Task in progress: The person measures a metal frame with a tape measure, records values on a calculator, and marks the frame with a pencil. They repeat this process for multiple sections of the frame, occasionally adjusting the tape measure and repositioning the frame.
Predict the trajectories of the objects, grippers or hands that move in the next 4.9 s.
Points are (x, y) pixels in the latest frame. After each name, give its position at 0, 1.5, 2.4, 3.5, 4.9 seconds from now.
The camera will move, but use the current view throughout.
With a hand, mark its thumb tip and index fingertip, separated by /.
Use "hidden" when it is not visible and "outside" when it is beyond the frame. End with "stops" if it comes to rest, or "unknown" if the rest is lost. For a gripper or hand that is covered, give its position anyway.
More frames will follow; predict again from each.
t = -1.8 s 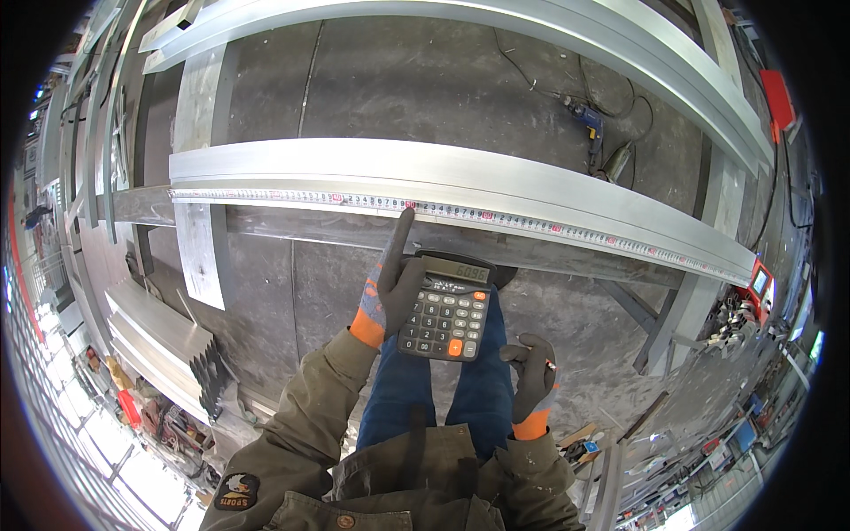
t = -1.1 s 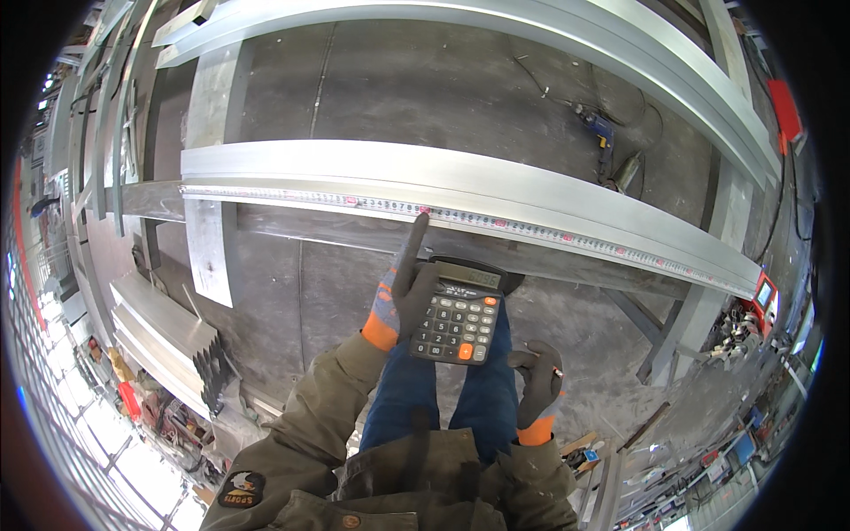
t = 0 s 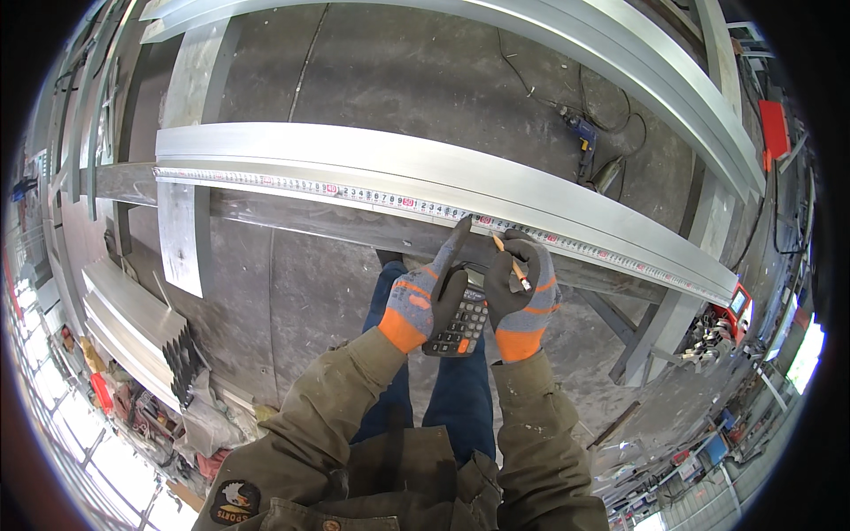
black desktop calculator: (458, 311) (476, 318) (471, 308) (477, 312) (481, 308)
wooden pencil: (511, 262) hidden (558, 378) (534, 340) (564, 346)
left hand: (463, 277)/(459, 221) (450, 275)/(443, 218) (444, 266)/(429, 210) (450, 272)/(441, 216) (462, 270)/(440, 214)
right hand: (503, 254)/(509, 243) (518, 356)/(511, 346) (548, 363)/(537, 354) (519, 326)/(513, 311) (564, 336)/(547, 331)

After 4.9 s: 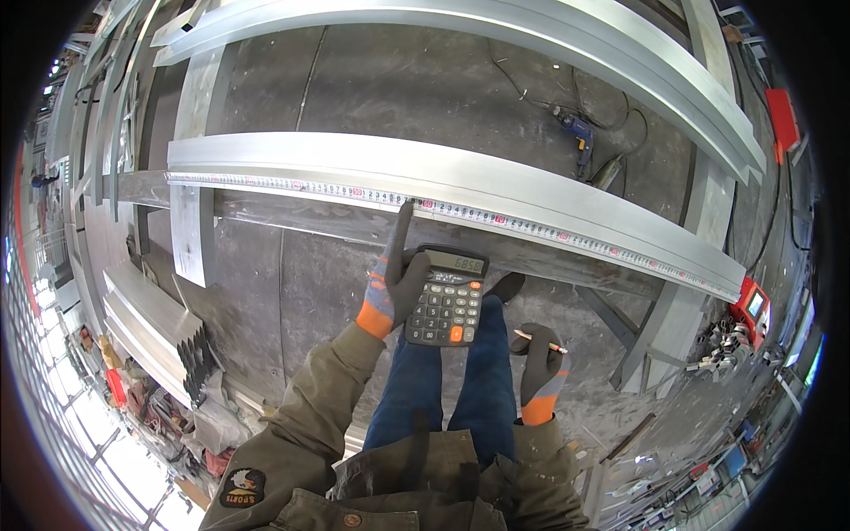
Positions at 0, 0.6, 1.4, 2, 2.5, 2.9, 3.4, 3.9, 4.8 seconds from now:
black desktop calculator: (446, 297) (477, 310) stops
wooden pencil: (541, 341) (552, 285) (519, 259) (512, 257) (511, 256) (523, 283) (538, 359) (525, 363) (546, 368)
left hand: (425, 259)/(405, 207) (468, 274)/(458, 219) (464, 276)/(458, 224) (463, 275)/(458, 222) (466, 275)/(458, 222) (467, 275)/(456, 222) (456, 273)/(444, 218) stops
right hand: (539, 330)/(524, 326) (544, 272)/(537, 267) (509, 246)/(512, 237) (502, 245)/(505, 235) (502, 246)/(505, 237) (517, 272)/(522, 263) (527, 345)/(524, 331) (507, 352)/(510, 337) (531, 350)/(519, 344)

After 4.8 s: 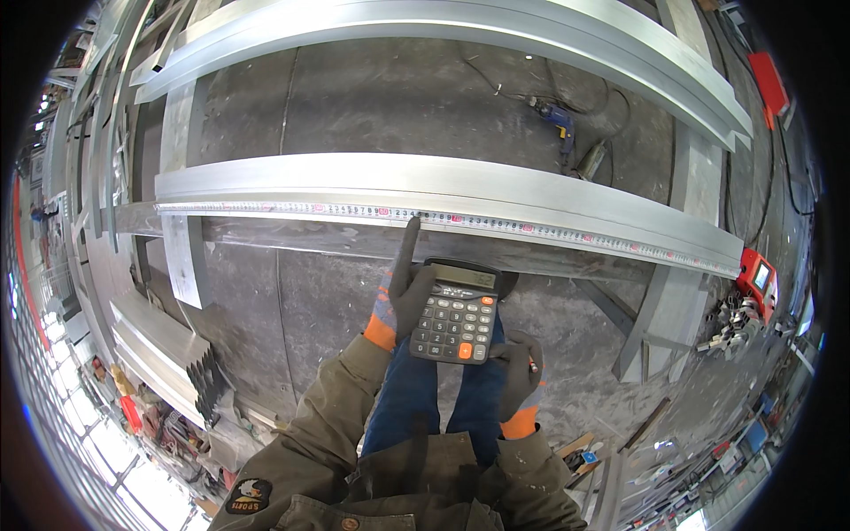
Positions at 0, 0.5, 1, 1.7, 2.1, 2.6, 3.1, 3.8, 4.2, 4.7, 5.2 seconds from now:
black desktop calculator: (456, 313) (461, 311) (484, 318) (481, 321) (482, 322) (483, 321) (492, 321) (497, 313) (499, 313) (496, 316) (495, 322)
wooden pencil: (533, 365) (557, 352) (543, 269) (523, 261) (523, 265) (524, 265) (557, 352) (552, 357) (570, 352) (558, 346) (555, 347)
left hand: (427, 274)/(411, 221) (440, 276)/(431, 224) (477, 282)/(472, 230) (478, 284)/(474, 232) (478, 284)/(473, 231) (477, 286)/(472, 233) (473, 282)/(462, 230) (469, 278)/(448, 224) (472, 277)/(451, 224) (470, 279)/(456, 226) (468, 285)/(457, 232)
right hand: (515, 347)/(503, 342) (544, 338)/(536, 323) (532, 267)/(537, 253) (506, 259)/(518, 242) (510, 258)/(517, 245) (511, 259)/(516, 247) (545, 337)/(538, 327) (533, 352)/(531, 339) (550, 353)/(545, 342) (522, 346)/(532, 333) (544, 332)/(538, 321)

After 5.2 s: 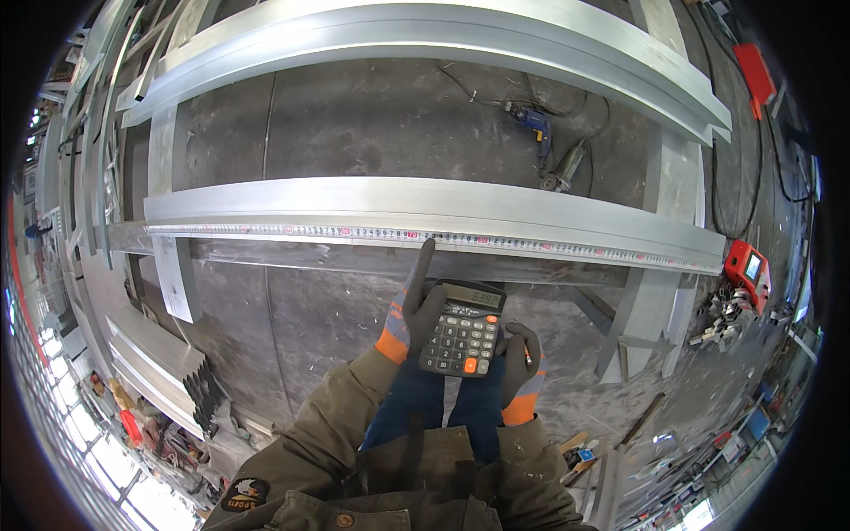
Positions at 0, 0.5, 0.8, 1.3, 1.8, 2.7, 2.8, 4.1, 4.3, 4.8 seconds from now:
black desktop calculator: (464, 329) (463, 323) (483, 325) (491, 326) (490, 329) (494, 328) (494, 328) (501, 323) (501, 320) (508, 315)
wooden pencil: (526, 352) (551, 322) (560, 306) (531, 275) (526, 277) (539, 296) (542, 299) (566, 368) (575, 367) (611, 353)
left hand: (437, 294)/(424, 245) (441, 290)/(426, 243) (471, 290)/(456, 243) (484, 295)/(473, 245) (483, 296)/(475, 247) (482, 297)/(473, 246) (481, 297)/(472, 245) (473, 290)/(454, 241) (474, 288)/(452, 240) (487, 289)/(465, 243)
right hand: (514, 338)/(508, 327) (549, 318)/(539, 304) (553, 297)/(549, 285) (520, 271)/(525, 258) (513, 273)/(520, 259) (529, 286)/(532, 275) (534, 290)/(537, 279) (548, 356)/(541, 343) (561, 355)/(552, 343) (591, 345)/(583, 336)

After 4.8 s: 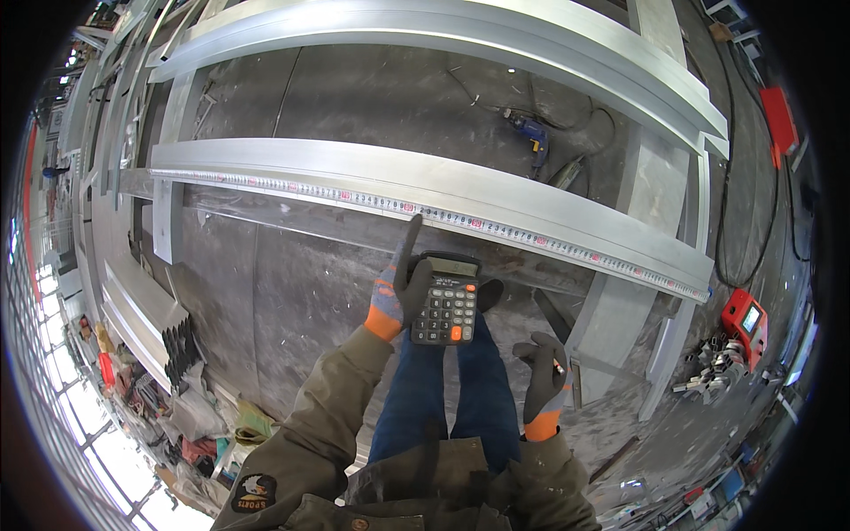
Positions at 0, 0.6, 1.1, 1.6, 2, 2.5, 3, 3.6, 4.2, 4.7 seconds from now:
black desktop calculator: (445, 300) (472, 316) (469, 320) (468, 319) (470, 321) (481, 326) (472, 325) (476, 324) stops
wooden pencil: (558, 365) (517, 266) (507, 268) (507, 271) (506, 266) (544, 386) (512, 385) (529, 380) (561, 383) (556, 383)
left hand: (426, 268)/(412, 219) (465, 284)/(460, 235) (466, 286)/(461, 237) (468, 285)/(462, 233) (467, 288)/(460, 238) (465, 286)/(450, 233) (452, 283)/(445, 229) stops
right hand: (535, 352)/(529, 341) (511, 259)/(514, 249) (496, 260)/(504, 250) (496, 262)/(501, 253) (497, 257)/(501, 248) (536, 365)/(528, 356) (496, 372)/(504, 360) (514, 370)/(513, 359) (551, 372)/(544, 363) (544, 369)/(538, 361)

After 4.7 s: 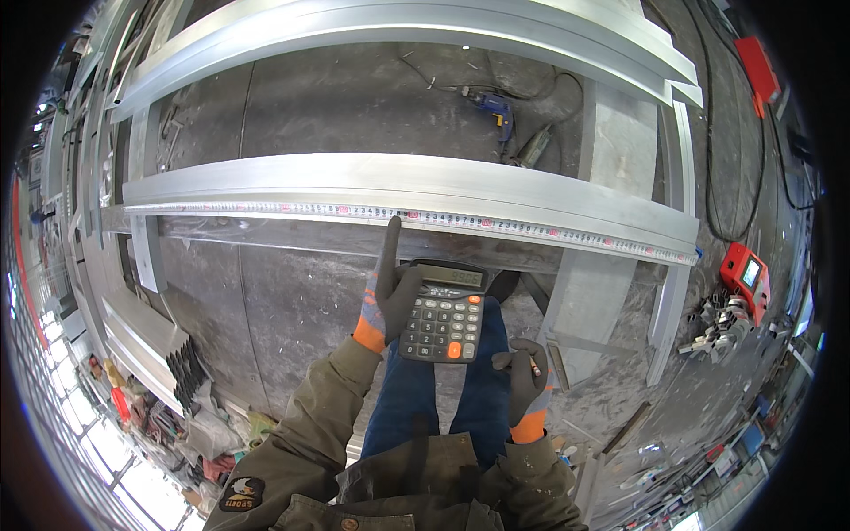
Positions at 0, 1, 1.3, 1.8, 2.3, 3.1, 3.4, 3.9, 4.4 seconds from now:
black desktop calculator: (442, 312) (473, 317) (472, 320) (472, 321) (473, 322) (473, 322) (473, 322) (482, 324) (485, 323)
wooden pencil: (535, 368) (532, 270) (506, 259) (505, 259) (505, 259) (504, 258) (518, 288) (541, 364) (528, 371)
left hand: (413, 275)/(391, 224) (469, 282)/(457, 228) (469, 286)/(459, 233) (468, 289)/(461, 233) (467, 287)/(459, 233) (472, 287)/(460, 232) (476, 288)/(458, 230) (466, 288)/(451, 231) (458, 282)/(444, 226)
right hand: (520, 354)/(513, 346) (520, 267)/(525, 251) (496, 252)/(499, 238) (487, 255)/(496, 243) (488, 254)/(495, 243) (488, 253)/(496, 241) (504, 286)/(510, 269) (525, 355)/(518, 341) (511, 365)/(516, 345)

